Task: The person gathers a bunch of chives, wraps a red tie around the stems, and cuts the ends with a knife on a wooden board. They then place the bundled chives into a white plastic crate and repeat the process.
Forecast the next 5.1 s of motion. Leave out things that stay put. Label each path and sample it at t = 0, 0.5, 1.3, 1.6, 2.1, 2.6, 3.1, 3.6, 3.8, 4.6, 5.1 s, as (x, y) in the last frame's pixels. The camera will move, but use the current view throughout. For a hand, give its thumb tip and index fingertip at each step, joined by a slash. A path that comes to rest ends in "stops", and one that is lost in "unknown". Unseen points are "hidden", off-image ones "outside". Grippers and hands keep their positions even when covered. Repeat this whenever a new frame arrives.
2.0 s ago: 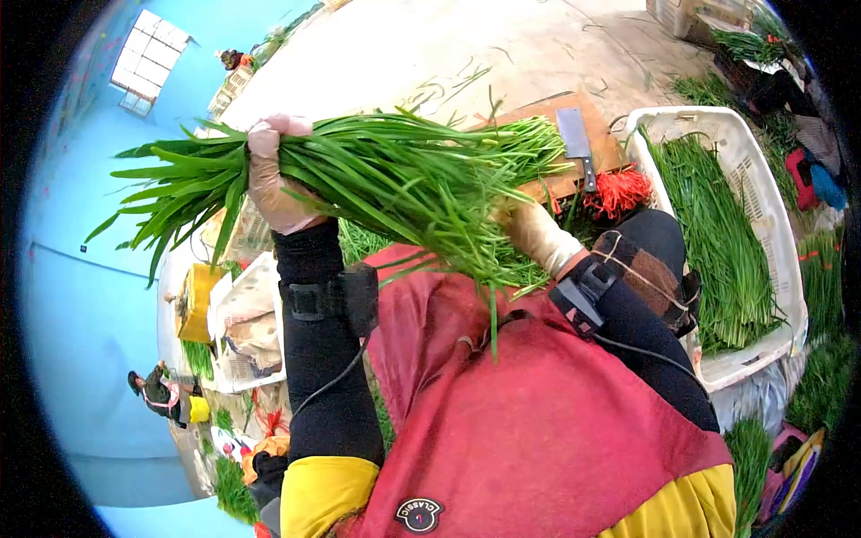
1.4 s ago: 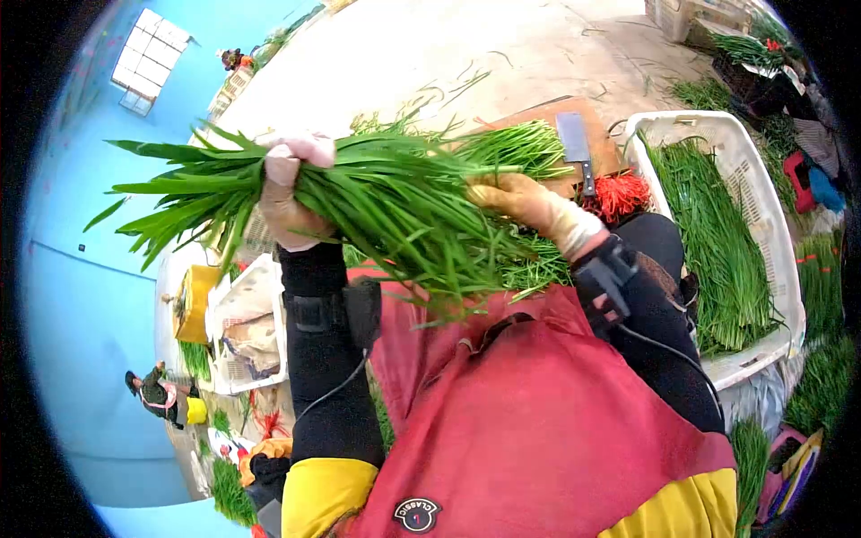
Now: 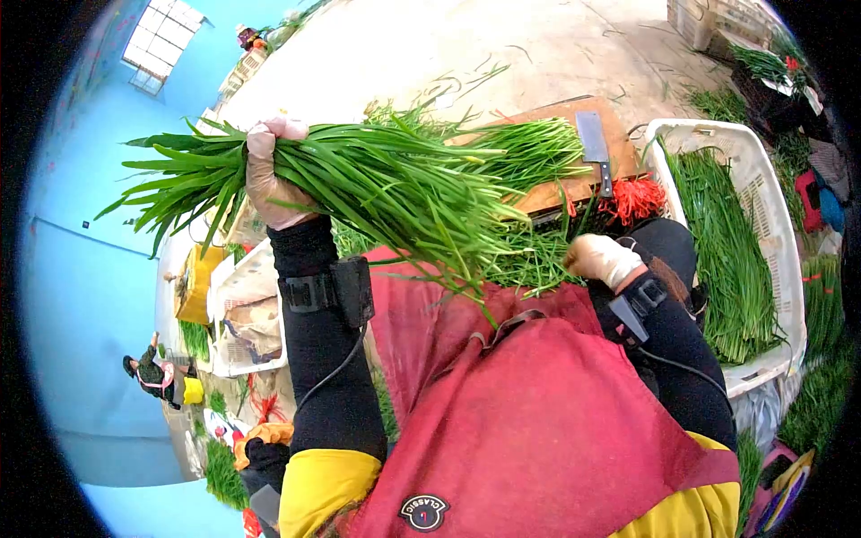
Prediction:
bunch of green chives: (343, 175) (363, 173) (357, 168) (354, 170) (348, 165) (339, 173) (369, 171) (347, 167) (356, 167) (357, 175) (363, 173)
left hand: (253, 137)/(271, 124) (300, 130)/(313, 121) (285, 120)/(303, 114) (270, 120)/(292, 110) (285, 113)/(298, 108) (273, 123)/(280, 122) (318, 112)/(317, 109) (280, 121)/(279, 123) (288, 123)/(286, 123) (293, 125)/(298, 124) (303, 130)/(310, 126)
right hand: (573, 267)/(567, 260) (494, 194)/(476, 171) (525, 206)/(511, 178) (526, 202)/(508, 185) (517, 206)/(500, 168) (565, 237)/(570, 238) (486, 202)/(492, 208) (515, 254)/(515, 224) (488, 227)/(483, 217) (501, 223)/(511, 221) (472, 208)/(488, 211)

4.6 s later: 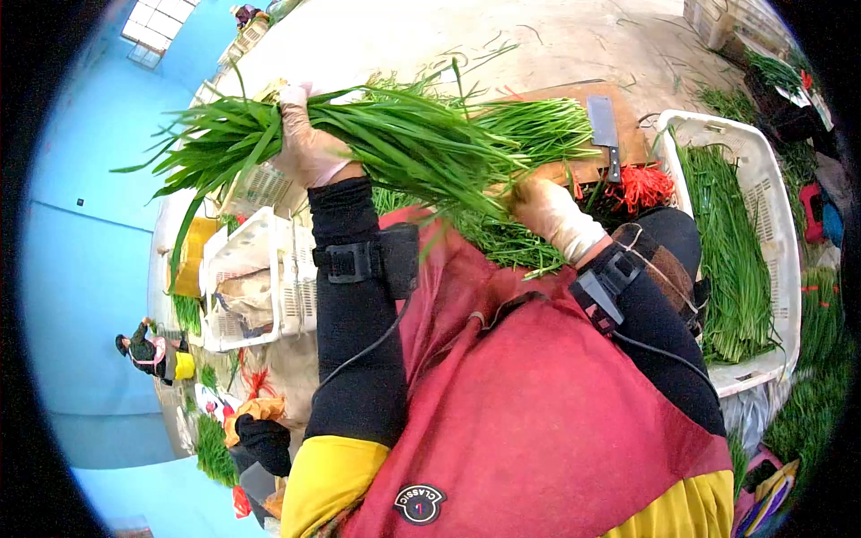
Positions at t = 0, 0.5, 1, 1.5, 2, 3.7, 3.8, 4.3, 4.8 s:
bunch of green chives: (361, 140) (368, 138) (360, 149) (370, 161) (360, 178) (411, 227) (400, 242) (409, 244) (417, 239)
left hand: (294, 84)/(300, 83) (305, 89)/(313, 86) (265, 116)/(280, 107) (278, 127)/(294, 116) (271, 148)/(282, 143) (335, 246)/(344, 241) (332, 252)/(340, 246) (336, 258)/(347, 250) (335, 257)/(348, 247)
right hand: (509, 200)/(519, 199) (480, 182)/(496, 187) (562, 240)/(565, 234) (507, 176)/(499, 170) (534, 207)/(540, 203) (489, 181)/(473, 159) (480, 186)/(470, 166) (498, 212)/(491, 206) (521, 192)/(516, 179)

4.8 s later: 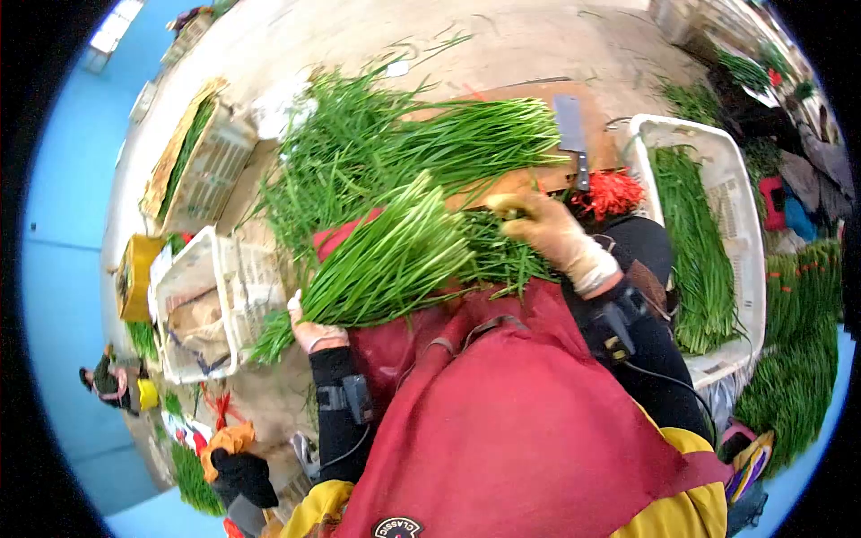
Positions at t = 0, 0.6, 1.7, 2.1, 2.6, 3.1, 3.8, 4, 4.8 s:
bunch of green chives: (377, 265) (378, 268) (363, 279) (364, 276) (361, 277) (362, 277) (363, 274) (362, 276) (368, 270)
right hand: (498, 222)/(491, 204) (500, 209)/(491, 211) (484, 229)/(484, 234) (441, 249)/(433, 217) (424, 246)/(423, 219) (435, 238)/(427, 232) (422, 248)/(420, 229) (422, 246)/(420, 238) (483, 257)/(473, 245)

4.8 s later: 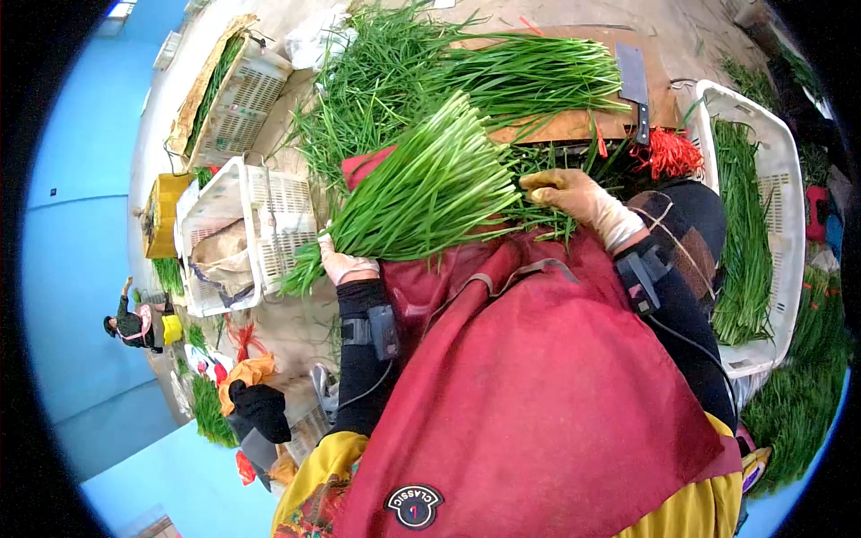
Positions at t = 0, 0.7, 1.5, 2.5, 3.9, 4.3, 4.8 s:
bunch of green chives: (406, 199) (411, 201) (408, 199) (410, 200) (406, 212) (400, 215) (402, 221)
left hand: (320, 228)/(337, 211) (319, 227)/(334, 212) (321, 228)/(335, 213) (322, 226)/(341, 210) (310, 219)/(323, 209) (298, 214)/(315, 208) (306, 216)/(320, 207)
right hand: (535, 196)/(524, 181) (487, 243)/(476, 221) (503, 218)/(496, 207) (505, 197)/(494, 179) (491, 168)/(475, 156) (562, 150)/(551, 146) (540, 169)/(530, 164)

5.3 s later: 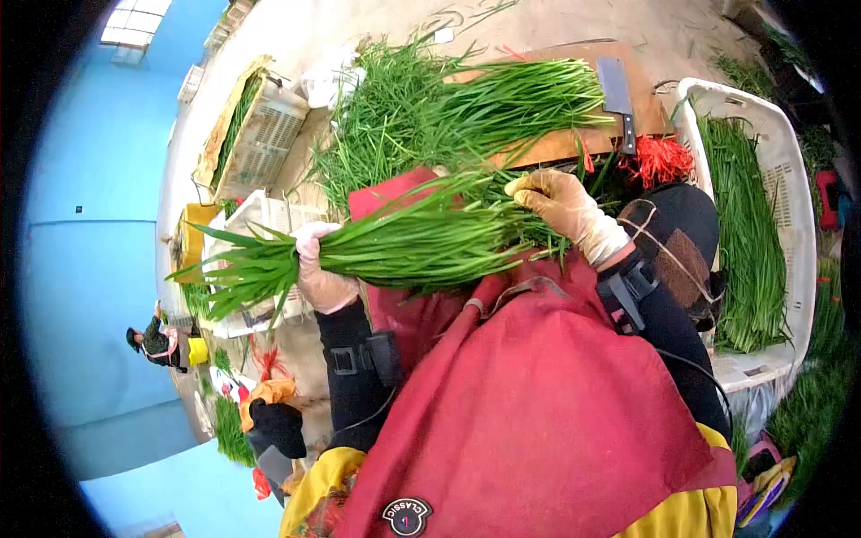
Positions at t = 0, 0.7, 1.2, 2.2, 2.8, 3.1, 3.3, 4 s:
bunch of green chives: (385, 246) (375, 243) (302, 153) (436, 269) (429, 242) (430, 238) (435, 244) (431, 230)
left hand: (302, 238)/(317, 228) (291, 232)/(304, 222) (215, 141)/(235, 123) (346, 333)/(381, 300) (398, 211)/(396, 199) (438, 207)/(415, 178) (435, 208)/(417, 181) (433, 216)/(408, 170)
right hand: (521, 198)/(513, 191) (550, 206)/(553, 205) (522, 222)/(505, 216) (490, 181)/(474, 187) (482, 160)/(466, 167) (458, 153)/(445, 158) (455, 164)/(447, 161) (462, 155)/(440, 155)

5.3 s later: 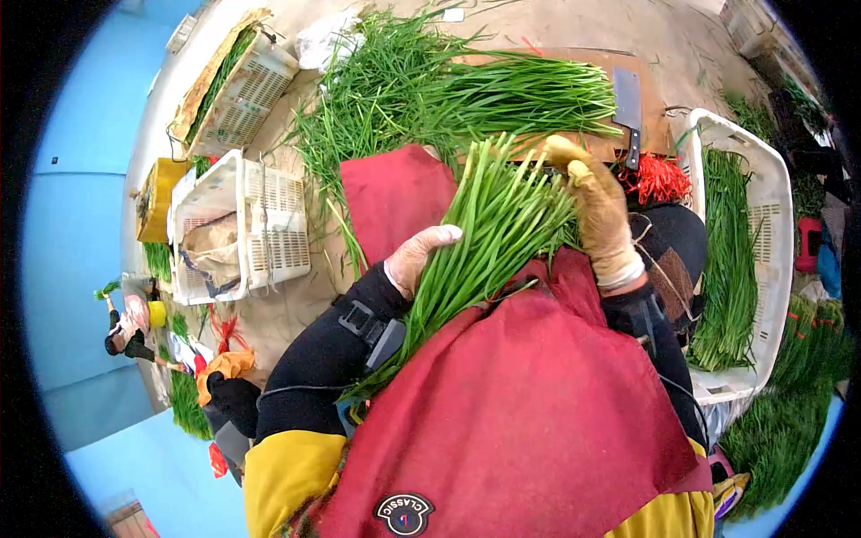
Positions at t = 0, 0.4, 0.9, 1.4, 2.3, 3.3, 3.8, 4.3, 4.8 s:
bunch of green chives: (478, 249) (478, 250) (484, 244) (487, 246) (493, 263) (502, 256) (500, 259) (492, 261) (495, 270)
left hand: (454, 230)/(490, 224) (471, 253)/(494, 234) (477, 254)/(494, 234) (466, 246)/(497, 231) (499, 258)/(512, 237) (497, 245)/(517, 238) (487, 229)/(515, 238) (495, 277)/(508, 242) (505, 284)/(516, 242)
right hand: (573, 165)/(554, 144) (529, 200)/(521, 179) (557, 185)/(552, 164) (603, 121)/(578, 105) (515, 178)/(511, 168) (717, 118)/(702, 105) (686, 85)/(661, 96) (623, 107)/(581, 100) (536, 199)/(512, 166)

